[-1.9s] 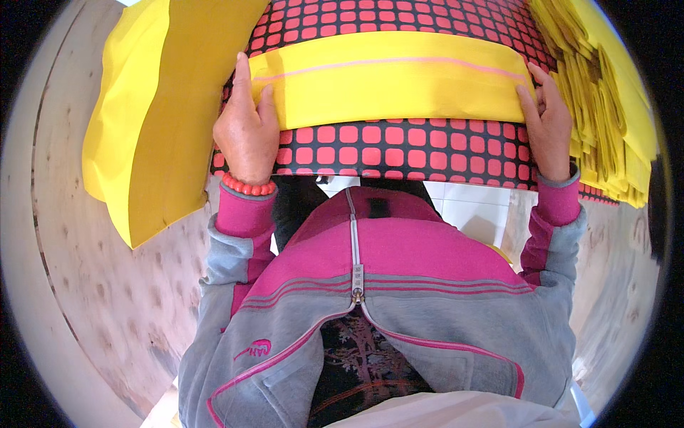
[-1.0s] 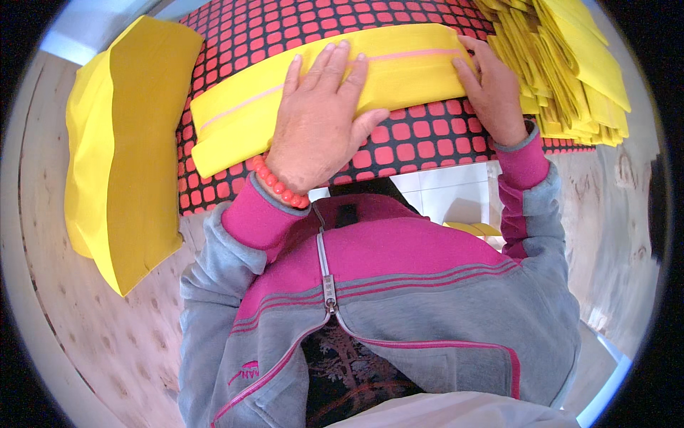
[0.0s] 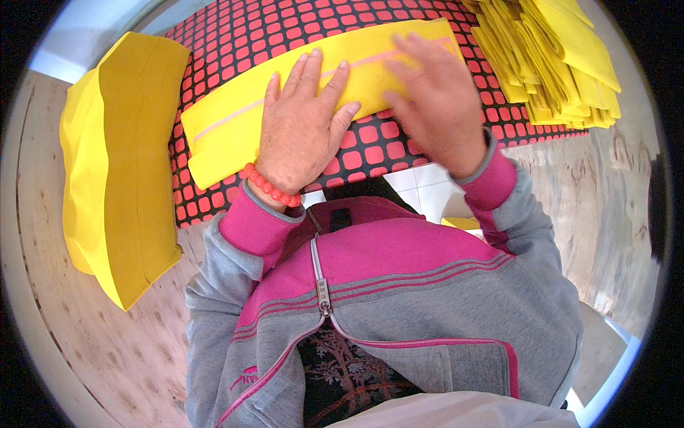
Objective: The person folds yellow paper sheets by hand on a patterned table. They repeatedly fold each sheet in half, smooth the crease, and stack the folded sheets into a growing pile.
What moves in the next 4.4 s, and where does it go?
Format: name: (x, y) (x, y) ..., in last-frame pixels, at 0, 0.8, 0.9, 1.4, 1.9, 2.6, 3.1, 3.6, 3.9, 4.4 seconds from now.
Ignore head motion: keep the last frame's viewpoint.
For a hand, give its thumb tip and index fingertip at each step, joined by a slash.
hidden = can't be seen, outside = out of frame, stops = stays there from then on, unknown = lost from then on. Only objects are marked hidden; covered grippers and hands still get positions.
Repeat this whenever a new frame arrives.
folded yellow paper with pink stripe: (326, 83) (331, 85) (327, 85) (304, 94) (309, 96) (313, 88) (313, 89) (322, 83) stops
left hand: (354, 107)/(342, 66) (346, 108)/(341, 63) (350, 107)/(341, 66) (316, 150)/(297, 126) (278, 172)/(260, 152) (326, 92)/(288, 53) (279, 110)/(241, 78) (271, 115)/(233, 81) (256, 114)/(219, 84) (283, 96)/(255, 63)
right hand: (396, 91)/(393, 61) (413, 107)/(425, 94) (409, 83)/(412, 63) (368, 78)/(361, 46) (367, 86)/(359, 42) (362, 88)/(357, 44) (311, 98)/(317, 56) (349, 56)/(344, 30) (425, 40)/(428, 18) (359, 46)/(356, 23)

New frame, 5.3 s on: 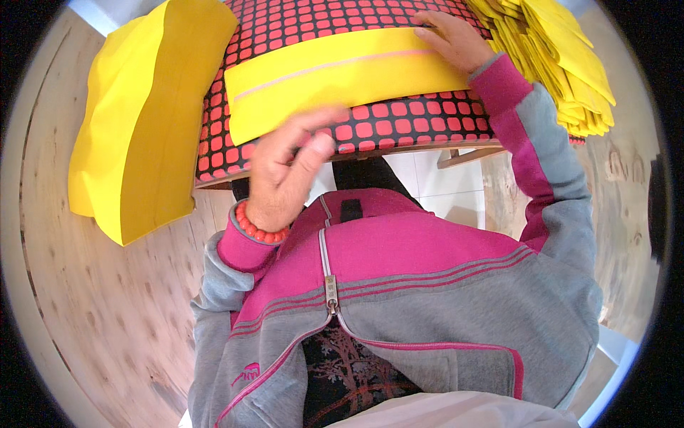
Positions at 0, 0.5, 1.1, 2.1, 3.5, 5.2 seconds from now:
folded yellow paper with pink stripe: (353, 67) (365, 115) (388, 163) (338, 13) (343, 78) (327, 88)
left hand: (319, 143)/(330, 121) (348, 143)/(383, 143) (359, 170)/(376, 144) (300, 9)/(309, 0) (337, 102)/(332, 61) (315, 187)/(337, 151)
right hand: (422, 34)/(421, 20) (439, 111)/(456, 126) (366, 28)/(332, 69) outside (306, 57)/(290, 40) outside

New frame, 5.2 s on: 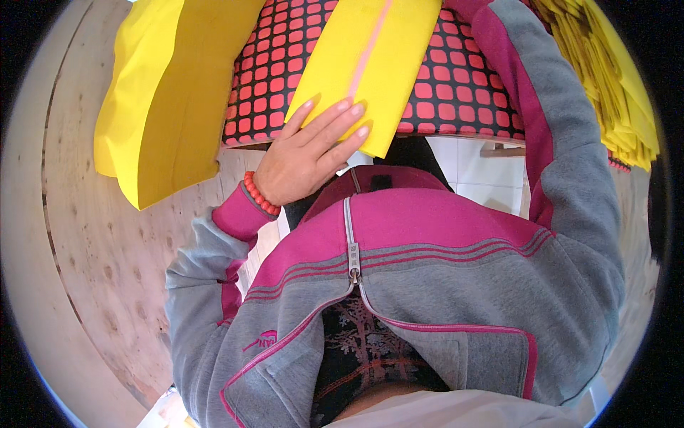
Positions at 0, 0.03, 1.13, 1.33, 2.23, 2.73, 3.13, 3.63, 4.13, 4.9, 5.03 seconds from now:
folded yellow paper with pink stripe: (369, 59) (367, 59) (442, 48) (451, 52) (502, 54) hidden hidden outside (410, 33) (419, 42) (424, 39)
left hand: (346, 163)/(371, 129) (339, 161)/(363, 128) (427, 156)/(432, 142) (450, 167)/(449, 157) (359, 67)/(349, 55) (352, 68)/(344, 58) (350, 70)/(341, 54) (342, 60)/(336, 17) (345, 58)/(363, 31) (355, 64)/(378, 39) (367, 67)/(389, 41)
right hand: outside outside (439, 169)/(422, 134) (465, 143)/(449, 117) (550, 138)/(547, 110) unknown

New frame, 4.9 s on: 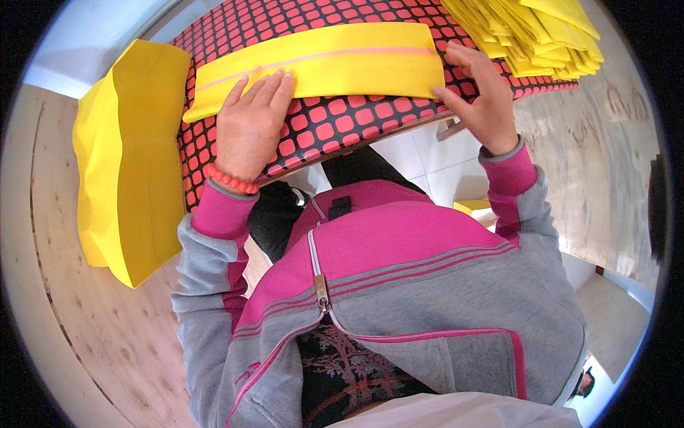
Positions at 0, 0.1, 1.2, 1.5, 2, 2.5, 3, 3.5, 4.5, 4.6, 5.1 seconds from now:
folded yellow paper with pink stripe: (321, 64) (326, 58) (309, 69) (322, 60) (326, 65) (313, 67) (316, 65) (320, 93) (326, 101) (327, 100) (389, 37)
left hand: (275, 105)/(287, 76) (286, 104)/(296, 74) (309, 155)/(295, 99) (307, 143)/(297, 91) (286, 134)/(268, 86) (365, 135)/(345, 77) (260, 158)/(241, 119) (348, 142)/(381, 144) (373, 144)/(385, 150) (370, 144)/(385, 154) (344, 163)/(368, 184)
right hand: (439, 87)/(450, 49) (450, 79)/(463, 42) (339, 135)/(331, 93) (294, 123)/(297, 77) (366, 129)/(384, 73) (400, 124)/(425, 73) (426, 61)/(441, 33) (436, 82)/(440, 65) (408, 146)/(403, 125) (408, 144)/(403, 130) (490, 103)/(474, 94)

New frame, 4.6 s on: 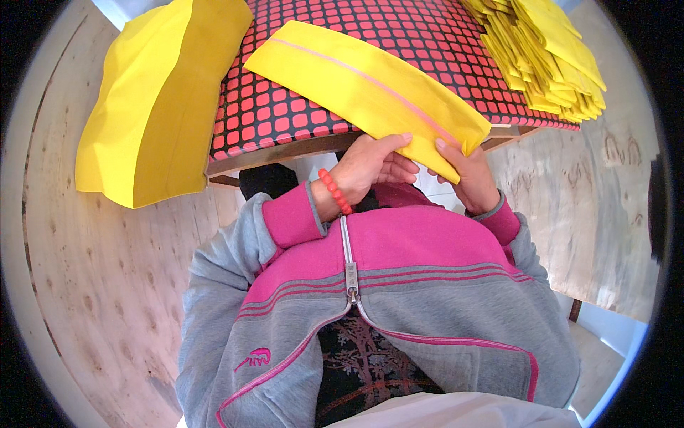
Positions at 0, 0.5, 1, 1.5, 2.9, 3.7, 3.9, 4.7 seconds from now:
folded yellow paper with pink stripe: (374, 89) (445, 49) (602, 44) (577, 41) hidden hidden hidden hidden
left hand: (405, 134)/(413, 148) (385, 141)/(399, 166) (360, 120)/(369, 122) (348, 107)/(354, 108) (240, 193)/(246, 189) (233, 221)/(237, 219) (229, 221)/(233, 219) (118, 232)/(117, 217)
right hand: (438, 141)/(432, 131) (512, 117)/(500, 109) (616, 97)/(609, 79) (596, 77)/(588, 67) (372, 188)/(378, 194) (330, 122)/(329, 106) (330, 127)/(333, 107) (326, 169)/(325, 162)

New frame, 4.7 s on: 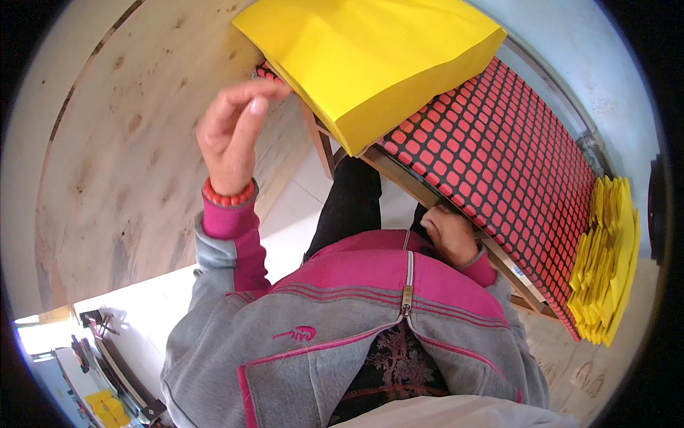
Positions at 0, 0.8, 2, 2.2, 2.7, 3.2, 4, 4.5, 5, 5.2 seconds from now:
thin unfolded yellow paper sheets: (369, 48) (368, 44) (355, 57) (352, 60) (347, 60) (340, 53) stops
left hand: (260, 104)/(273, 91) (305, 66)/(329, 60) (299, 86)/(325, 75) (308, 85)/(324, 80) (311, 71)/(319, 74) (308, 59)/(310, 57) (312, 70)/(305, 61) (307, 82)/(313, 76) (308, 67)/(300, 56) (307, 71)/(305, 57)
right hand: (425, 223)/(428, 218) (378, 110)/(363, 86) (371, 87)/(370, 82) (370, 87)/(368, 81) (369, 88)/(374, 64) (369, 98)/(370, 68) (369, 87)/(377, 68) (367, 88)/(370, 77) (362, 88)/(371, 67) (365, 92)/(369, 77)

